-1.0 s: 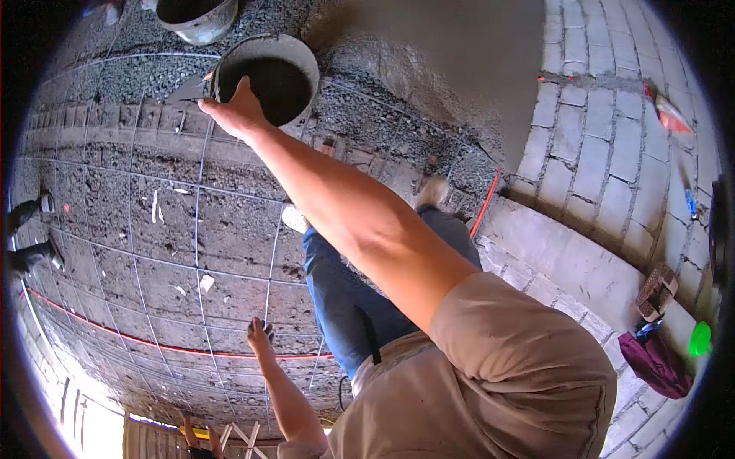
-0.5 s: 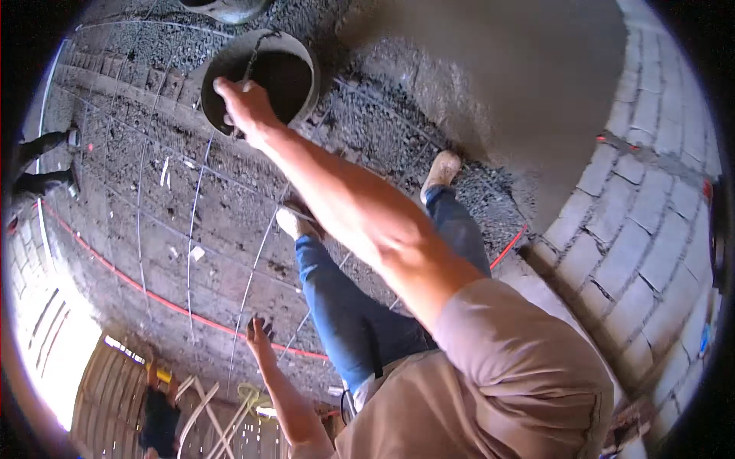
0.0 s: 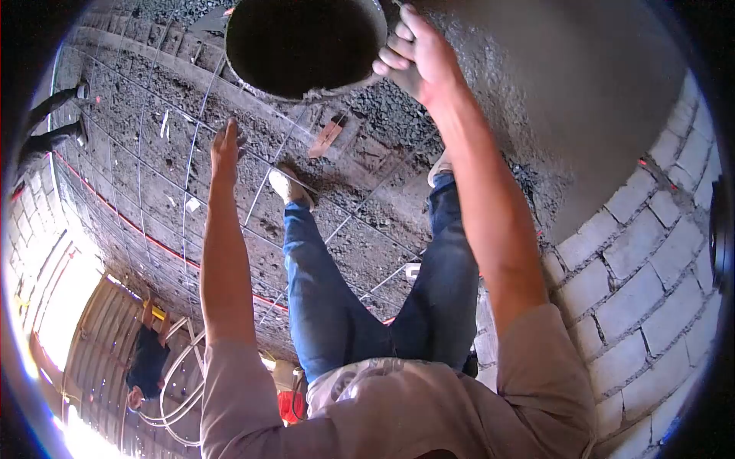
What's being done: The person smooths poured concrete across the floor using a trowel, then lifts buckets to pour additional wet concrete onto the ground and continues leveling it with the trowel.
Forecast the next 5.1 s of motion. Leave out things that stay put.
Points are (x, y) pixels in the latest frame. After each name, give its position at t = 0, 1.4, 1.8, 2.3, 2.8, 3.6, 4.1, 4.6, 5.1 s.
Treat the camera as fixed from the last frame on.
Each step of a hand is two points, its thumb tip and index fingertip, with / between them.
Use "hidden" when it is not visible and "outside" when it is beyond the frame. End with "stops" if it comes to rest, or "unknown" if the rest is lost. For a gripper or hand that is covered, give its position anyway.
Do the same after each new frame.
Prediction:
cement-stained white bucket with wire handle: (305, 44) (364, 56) (388, 54) (424, 66) (406, 78) (451, 64) (492, 113) (452, 91) (237, 89)
left hand: (231, 121)/(234, 123) (292, 65)/(266, 71) (350, 73)/(306, 69) (466, 123)/(434, 107) (391, 82)/(368, 73) (421, 49)/(369, 32) (412, 120)/(338, 76) (342, 100)/(304, 79) (123, 237)/(140, 201)
right hand: (411, 6)/(413, 35) (428, 84)/(440, 92) (455, 70)/(472, 80) (501, 72)/(504, 82) (507, 69)/(514, 74) (532, 77)/(519, 75) (530, 148)/(515, 137) (526, 81)/(509, 74) outside

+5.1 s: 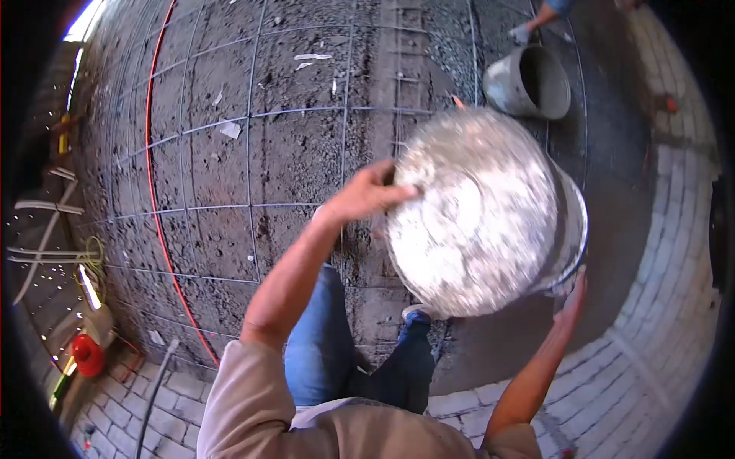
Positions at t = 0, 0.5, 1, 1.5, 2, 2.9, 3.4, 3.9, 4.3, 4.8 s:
cement-stained white bucket with wire handle: (482, 213) (230, 49) (235, 45) outside outside outside outside outside outside hidden
left hand: (412, 191)/(396, 164) (216, 294)/(217, 302) (213, 250)/(219, 257) (214, 193)/(215, 195) (270, 280)/(266, 269) (229, 199)/(226, 197) (254, 166)/(247, 171) (482, 7)/(460, 11) (586, 32)/(569, 28) (538, 39)/(521, 40)
right hand: (582, 267)/(575, 266) (246, 27)/(253, 33) (238, 81)/(263, 68) (442, 397)/(441, 397) (297, 425)/(295, 422) (364, 426)/(364, 422) (408, 371)/(413, 369) (520, 273)/(517, 272) (590, 213)/(579, 216) (530, 109)/(525, 115)

